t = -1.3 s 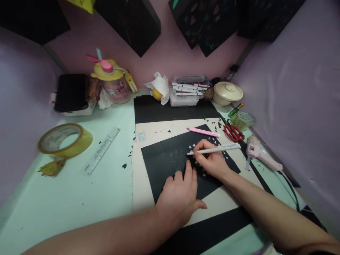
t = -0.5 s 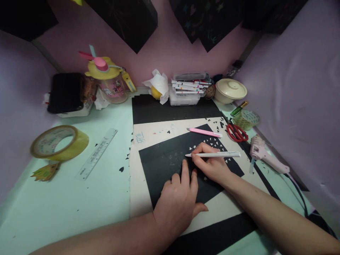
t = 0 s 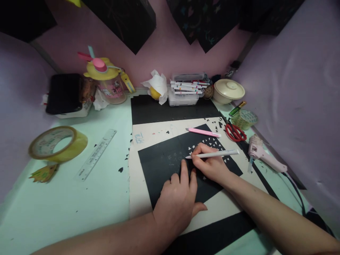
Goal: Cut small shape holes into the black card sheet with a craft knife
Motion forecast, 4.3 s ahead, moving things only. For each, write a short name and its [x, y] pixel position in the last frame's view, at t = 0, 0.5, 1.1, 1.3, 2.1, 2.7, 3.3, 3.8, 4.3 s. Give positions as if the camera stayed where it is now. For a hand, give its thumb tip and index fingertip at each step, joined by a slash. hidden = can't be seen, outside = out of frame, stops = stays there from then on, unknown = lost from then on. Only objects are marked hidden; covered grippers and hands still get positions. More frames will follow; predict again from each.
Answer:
white pen-style craft knife: [212, 154] [211, 154] [213, 154] [213, 155] [213, 154] [212, 154] [212, 155] [213, 155] [221, 157]
right hand: [194, 156]/[196, 160] [193, 154]/[193, 158] [194, 155]/[197, 159] [193, 155]/[196, 160] [194, 153]/[197, 158] [193, 154]/[196, 159] [193, 156]/[195, 160] [194, 154]/[197, 160] [200, 153]/[203, 158]

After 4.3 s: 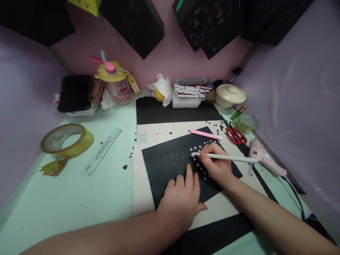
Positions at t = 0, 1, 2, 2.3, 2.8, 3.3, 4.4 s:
white pen-style craft knife: [222, 157] [218, 159] [214, 162] stops
right hand: [202, 153]/[204, 158] [199, 160]/[200, 162] [197, 163]/[199, 166] [198, 163]/[199, 166] [197, 163]/[199, 167] [197, 161]/[198, 166] [196, 164]/[200, 169]

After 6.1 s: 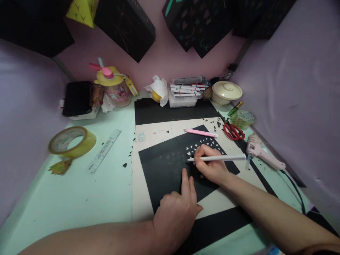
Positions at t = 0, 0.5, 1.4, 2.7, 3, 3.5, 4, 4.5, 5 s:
white pen-style craft knife: [216, 158] [211, 160] [209, 161] [209, 161] [210, 161] [211, 161] [209, 163] [211, 159] [210, 160]
right hand: [195, 158]/[199, 162] [193, 162]/[195, 166] [190, 162]/[193, 166] [190, 162]/[193, 167] [192, 163]/[195, 167] [192, 163]/[195, 168] [190, 164]/[194, 169] [192, 161]/[195, 165] [192, 162]/[195, 166]

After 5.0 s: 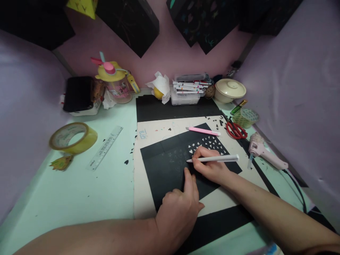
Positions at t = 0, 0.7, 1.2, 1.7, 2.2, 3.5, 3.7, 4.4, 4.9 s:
white pen-style craft knife: [212, 159] [212, 160] [211, 161] [213, 159] [223, 155] [214, 155] stops
left hand: [199, 204]/[193, 177] [199, 205]/[193, 178] [199, 205]/[193, 176] [200, 204]/[193, 178] [200, 204]/[194, 179] [204, 210]/[196, 175] stops
right hand: [194, 160]/[197, 164] [193, 162]/[197, 167] [193, 163]/[196, 167] [194, 161]/[199, 166] [201, 154]/[206, 159] [197, 160]/[199, 163] stops

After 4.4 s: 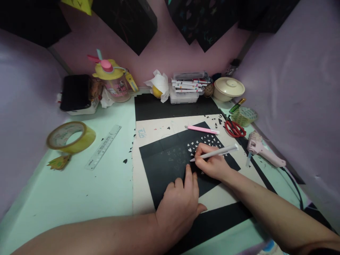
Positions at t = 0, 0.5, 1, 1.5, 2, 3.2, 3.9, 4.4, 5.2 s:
white pen-style craft knife: [214, 153] [213, 155] [214, 154] [222, 150] [225, 169] [208, 159] stops
left hand: [203, 207]/[195, 174] [203, 208]/[195, 174] [203, 208]/[194, 174] [202, 219]/[193, 181] [205, 224]/[194, 178] [202, 217]/[190, 177] stops
right hand: [197, 157]/[200, 161] [196, 159]/[199, 162] [197, 158]/[200, 162] [201, 152]/[205, 157] [202, 163]/[202, 162] [194, 162]/[192, 164] [194, 162]/[192, 166] [194, 162]/[193, 166] [195, 163]/[195, 167]

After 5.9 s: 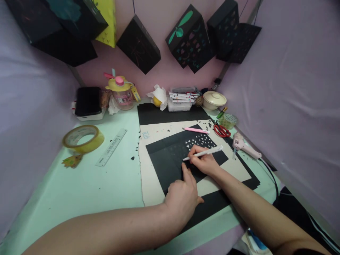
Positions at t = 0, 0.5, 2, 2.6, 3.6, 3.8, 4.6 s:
white pen-style craft knife: [203, 153] [204, 153] [203, 153] [204, 153] [212, 150] [213, 151] [194, 142]
right hand: [191, 157]/[191, 160] [192, 156]/[192, 159] [191, 157]/[191, 160] [192, 156]/[193, 159] [197, 149]/[197, 153] [197, 149]/[198, 153] [182, 147]/[182, 149]

